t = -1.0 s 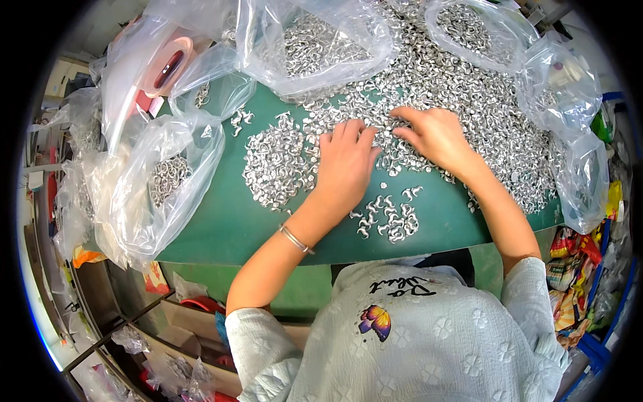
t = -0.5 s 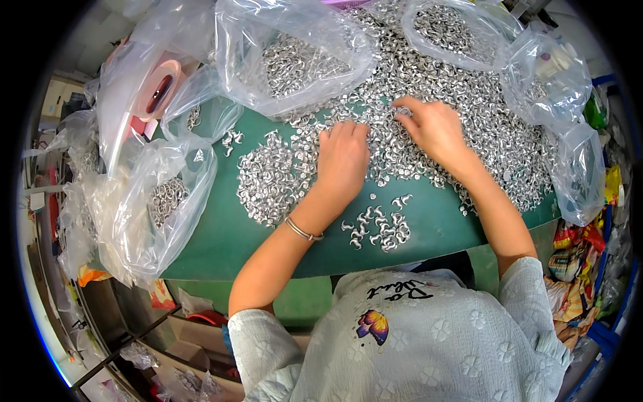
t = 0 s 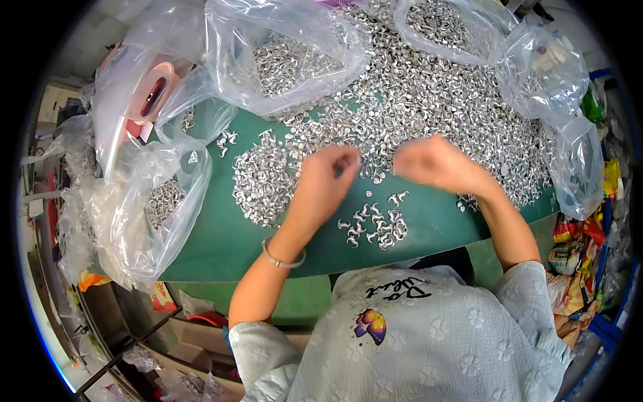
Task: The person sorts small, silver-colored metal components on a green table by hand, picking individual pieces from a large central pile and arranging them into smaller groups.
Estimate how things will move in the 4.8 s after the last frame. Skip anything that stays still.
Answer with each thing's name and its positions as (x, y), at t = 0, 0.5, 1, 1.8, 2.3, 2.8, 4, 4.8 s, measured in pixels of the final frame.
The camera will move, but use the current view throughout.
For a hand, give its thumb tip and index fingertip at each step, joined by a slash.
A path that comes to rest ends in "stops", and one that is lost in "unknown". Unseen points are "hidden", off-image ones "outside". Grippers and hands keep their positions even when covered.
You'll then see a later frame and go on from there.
bunch of small silver metal rings: hidden hidden hidden (432, 138) (420, 153) hidden hidden hidden
left hand: (357, 167)/(357, 156) (354, 165)/(357, 150) (358, 135)/(362, 127) (356, 192)/(367, 180) (359, 207)/(372, 196) (362, 199)/(375, 187) (365, 217)/(376, 205) (360, 143)/(360, 137)
right hand: (400, 169)/(398, 166) (398, 109)/(401, 104) (410, 110)/(416, 111) (415, 112)/(400, 123) (425, 116)/(416, 130) (402, 145)/(401, 138) (397, 164)/(397, 153) (401, 181)/(402, 179)

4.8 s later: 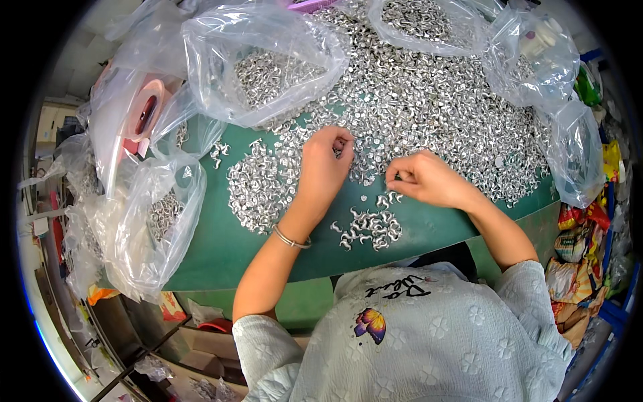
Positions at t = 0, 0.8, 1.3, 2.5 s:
left hand: (349, 146)/(348, 139) (341, 177)/(345, 164) (330, 149)/(330, 137) (340, 192)/(342, 181)
right hand: (392, 181)/(394, 179) (377, 143)/(380, 140) (373, 160)/(375, 147) (358, 130)/(361, 124)

